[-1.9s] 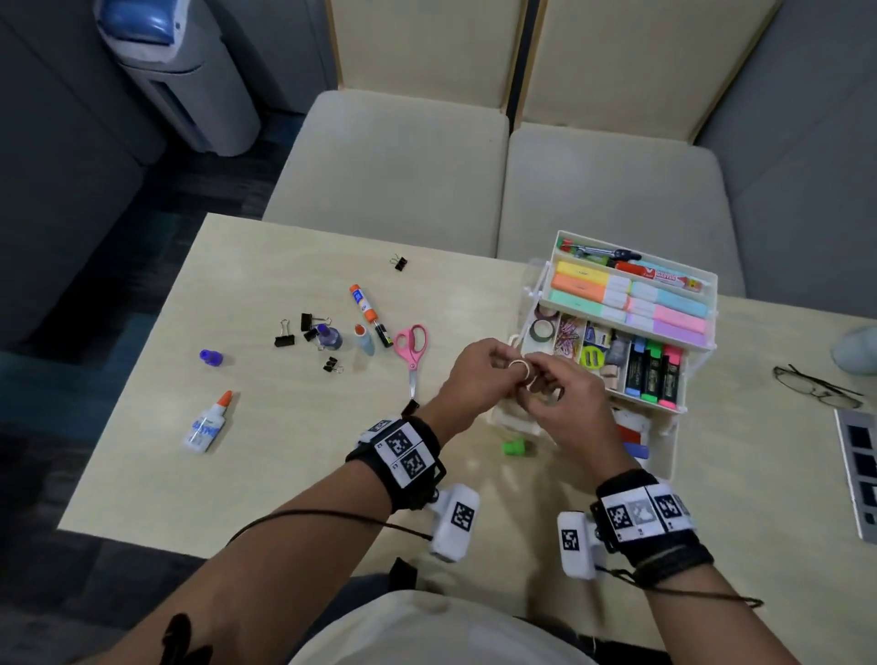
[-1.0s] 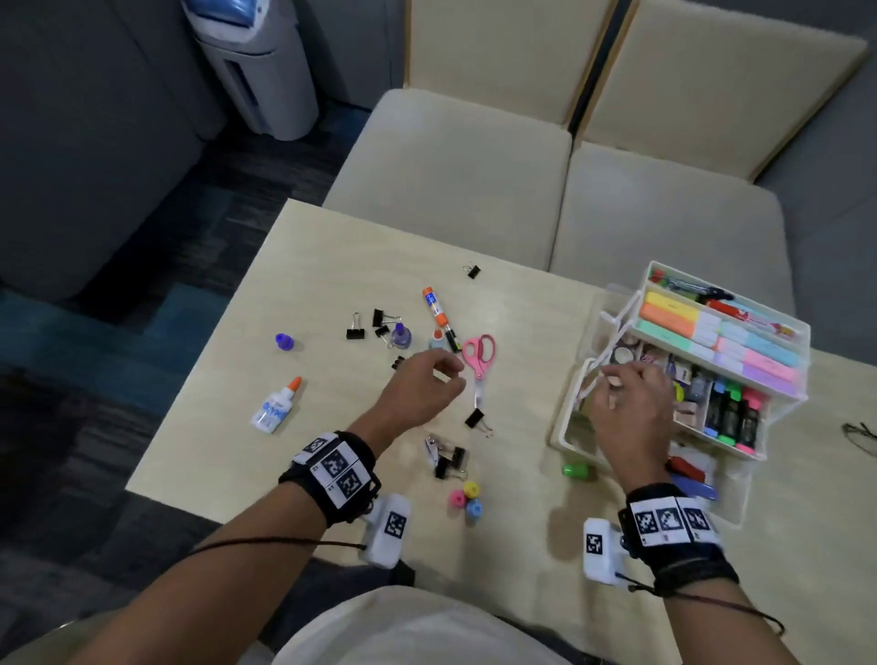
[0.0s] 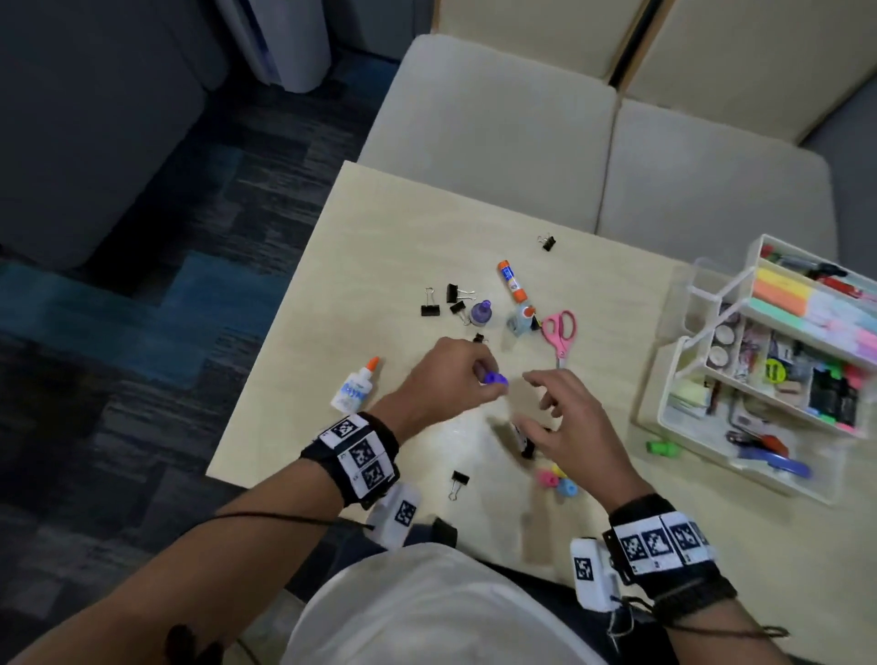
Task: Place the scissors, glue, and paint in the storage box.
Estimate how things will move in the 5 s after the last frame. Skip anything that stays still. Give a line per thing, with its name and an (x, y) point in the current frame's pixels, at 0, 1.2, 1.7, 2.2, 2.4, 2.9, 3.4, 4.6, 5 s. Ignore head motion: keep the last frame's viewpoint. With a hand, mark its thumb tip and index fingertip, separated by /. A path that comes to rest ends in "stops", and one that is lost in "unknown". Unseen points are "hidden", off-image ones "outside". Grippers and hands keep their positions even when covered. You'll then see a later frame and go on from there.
purple paint pot: (495, 378) (582, 496) stops
small clear staple box: (519, 435) (519, 435) (521, 429) (528, 437) (528, 433) (668, 459) (869, 500) (811, 477) (825, 483)
left hand: (502, 388)/(492, 380) (501, 459)/(500, 438) (523, 451)/(512, 401) (524, 452)/(533, 409) (532, 443)/(528, 416) (666, 476)/(667, 440) (826, 514)/(838, 476) (757, 476)/(763, 428) (758, 470)/(755, 435)
right hand: (519, 420)/(521, 385) (558, 503)/(571, 457) (543, 500)/(545, 481) (559, 463)/(557, 449) (586, 457)/(586, 446) (700, 473)/(698, 458) (862, 493)/(867, 482) (804, 480)/(808, 466) (825, 483)/(828, 470)

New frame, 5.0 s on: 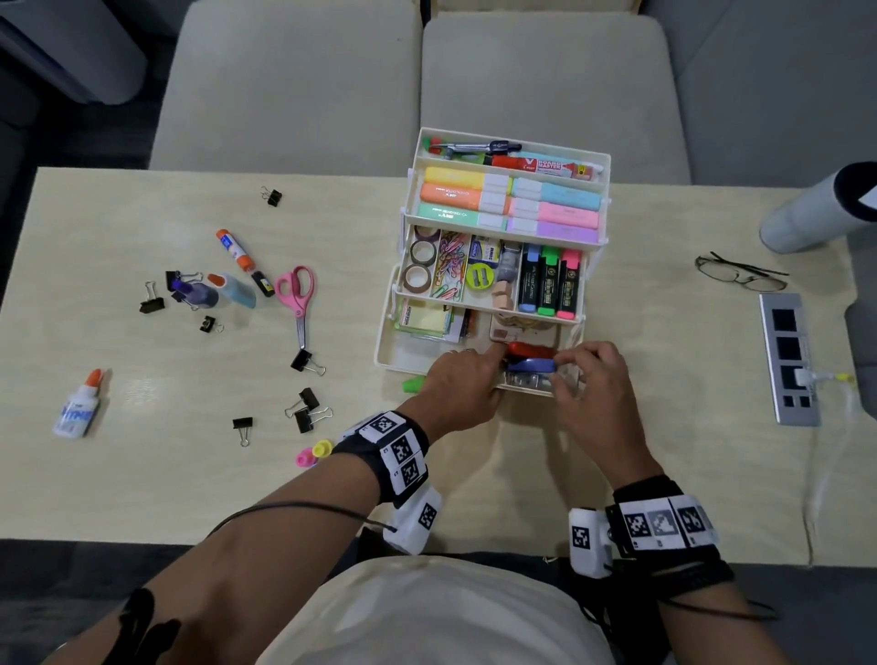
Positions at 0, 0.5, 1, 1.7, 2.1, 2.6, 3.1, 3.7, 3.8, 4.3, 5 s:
small clear staple box: (528, 381) (532, 384) (532, 384) (532, 384) (532, 384) (523, 381) (515, 379) (542, 368) (549, 369) (525, 371) (530, 381)
red stapler: (530, 350) (532, 347) (529, 347) (532, 350) (547, 339) (525, 362) (468, 334) (475, 339) (476, 334) (472, 333) (521, 346)
left hand: (500, 383)/(499, 346) (500, 390)/(501, 353) (527, 395)/(509, 366) (511, 338)/(499, 366) (508, 335)/(514, 349) (510, 360)/(535, 325) (464, 345)/(465, 324) (469, 349)/(471, 327) (467, 345)/(472, 324) (461, 345)/(472, 318) (495, 358)/(513, 332)
right hand: (559, 378)/(558, 365) (570, 380)/(567, 370) (563, 377)/(564, 364) (575, 375)/(573, 368) (556, 345)/(561, 327) (521, 335)/(530, 296) (526, 370)/(539, 373) (559, 368)/(557, 356) (572, 366)/(565, 354) (535, 363)/(532, 364) (564, 368)/(564, 353)

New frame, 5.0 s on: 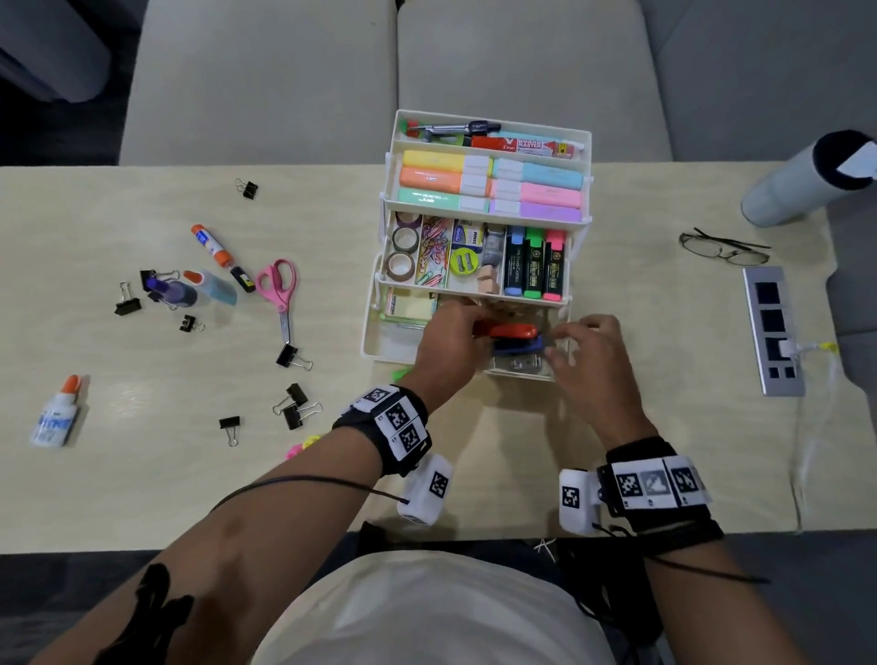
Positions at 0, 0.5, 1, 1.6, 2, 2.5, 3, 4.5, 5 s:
pink scissors: (279, 291) (279, 291) (279, 291) (279, 291) (279, 291) (279, 291) (280, 291) (497, 186) (486, 193)
left hand: (483, 344)/(500, 317) (498, 342)/(520, 329) (493, 372)/(496, 359) (393, 393)/(406, 357) (385, 397)/(397, 360) (199, 422)/(208, 395) (141, 455)/(155, 419) (350, 356)/(360, 338) (349, 347)/(359, 333)
right hand: (552, 350)/(552, 335) (549, 358)/(547, 327) (552, 358)/(554, 345) (517, 342)/(517, 335) (512, 349)/(517, 339) (329, 389)/(319, 380) (263, 329)/(277, 339) (542, 176)/(534, 176) (531, 181)/(532, 180)

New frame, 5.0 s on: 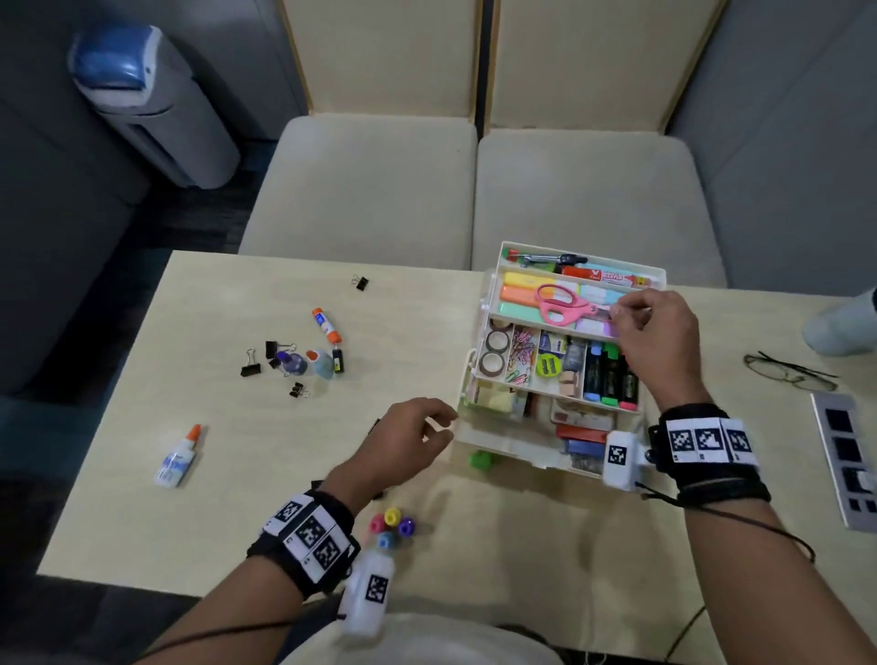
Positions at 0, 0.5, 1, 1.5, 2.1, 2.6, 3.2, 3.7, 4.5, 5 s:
bunch of black binder clips: (265, 359) (265, 359) (265, 359) (260, 354) (254, 402) (253, 407) (293, 424) (274, 447) (312, 458) (380, 510)
left hand: (447, 432)/(455, 419) (383, 446)/(391, 435) (240, 445)/(247, 436) (162, 476)/(164, 467) (237, 428)/(245, 396) (228, 417)/(233, 413) (229, 431)/(227, 411) (255, 427)/(260, 415) (291, 422)/(295, 401) (310, 416)/(308, 402)
right hand: (617, 308)/(617, 307) (537, 365)/(532, 360) (278, 424)/(273, 419) (249, 390)/(258, 349) (257, 410)/(256, 402) (258, 410)/(252, 411) (286, 405)/(280, 406) (268, 408)/(245, 428) (311, 430)/(289, 442) (393, 476)/(358, 487)

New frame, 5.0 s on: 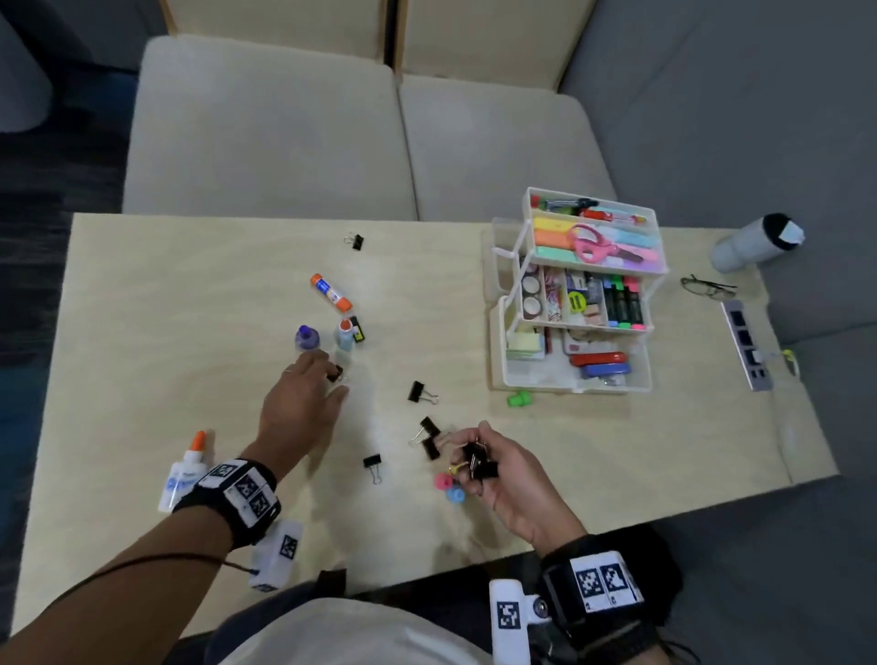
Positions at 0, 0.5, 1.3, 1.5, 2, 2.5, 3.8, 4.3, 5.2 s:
bunch of black binder clips: (477, 461) (518, 453) (623, 417) (610, 406) (600, 388) (519, 356) (518, 364) stops
small black binder clip: (334, 373) (362, 396) (609, 370) (634, 396) hidden hidden hidden hidden hidden
left hand: (341, 393)/(334, 379) (358, 393)/(357, 393) (581, 374)/(587, 368) (606, 401)/(613, 392) (573, 413)/(576, 398) (534, 431)/(535, 410) (442, 451)/(442, 434) (432, 497)/(440, 472) (362, 470)/(373, 459)
right hand: (480, 427)/(450, 445) (506, 430)/(498, 434) (620, 389)/(601, 398) (608, 374)/(582, 391) (593, 379)/(589, 374) (520, 361)/(511, 358) (514, 369)/(510, 365) (483, 469)/(466, 452) (449, 463)/(440, 445)

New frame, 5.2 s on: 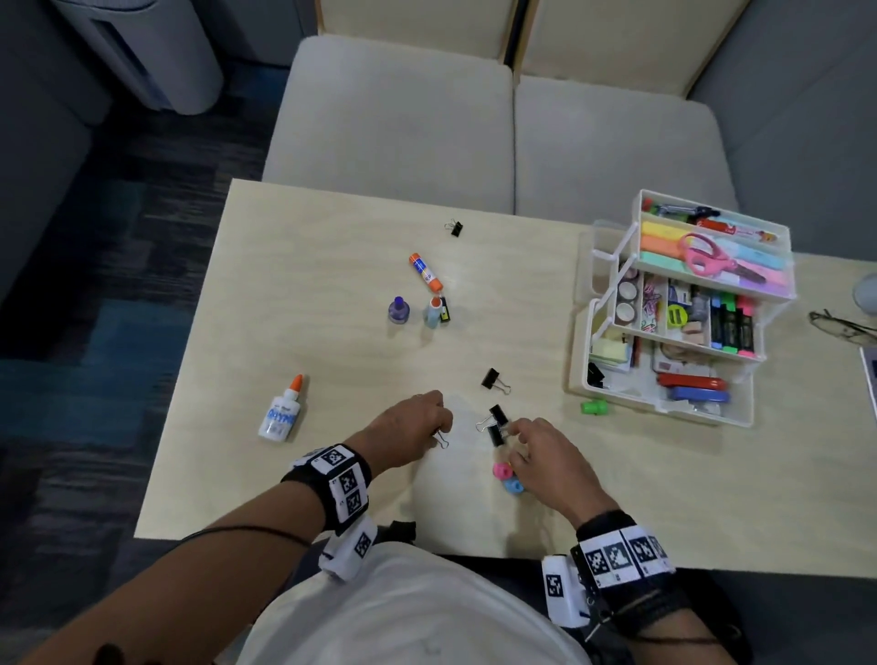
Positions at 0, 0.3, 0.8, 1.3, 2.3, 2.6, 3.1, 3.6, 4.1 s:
small black binder clip: (456, 228) (456, 228) (456, 228) (456, 228) (456, 228) (456, 228) (457, 231) (460, 226) (537, 340)
black binder clip: (437, 436) (432, 432) (413, 430) (425, 415) (406, 272) (400, 227) (426, 226) (451, 225) (521, 335)
black binder clip: (491, 378) (491, 378) (491, 378) (491, 378) (464, 380) (460, 369) (469, 373) (469, 373) (561, 399)
black binder clip: (497, 414) (497, 414) (497, 414) (497, 414) (497, 414) (497, 414) (497, 414) (482, 408) (573, 410)
black binder clip: (496, 435) (496, 435) (496, 435) (496, 435) hidden hidden (520, 401) hidden hidden
left hand: (429, 441)/(440, 433) (427, 438)/(435, 425) (405, 438)/(412, 430) (429, 422)/(435, 418) (376, 378)/(390, 385) (403, 248)/(409, 237) (454, 233)/(460, 218) (458, 234)/(457, 229) (541, 351)/(538, 343)
right hand: (513, 452)/(507, 433) (509, 453)/(502, 436) (474, 405)/(473, 390) (527, 435)/(524, 424) (460, 391)/(469, 379) (472, 375)/(467, 379) (519, 363)/(509, 365) (482, 414)/(487, 402) (557, 415)/(574, 418)

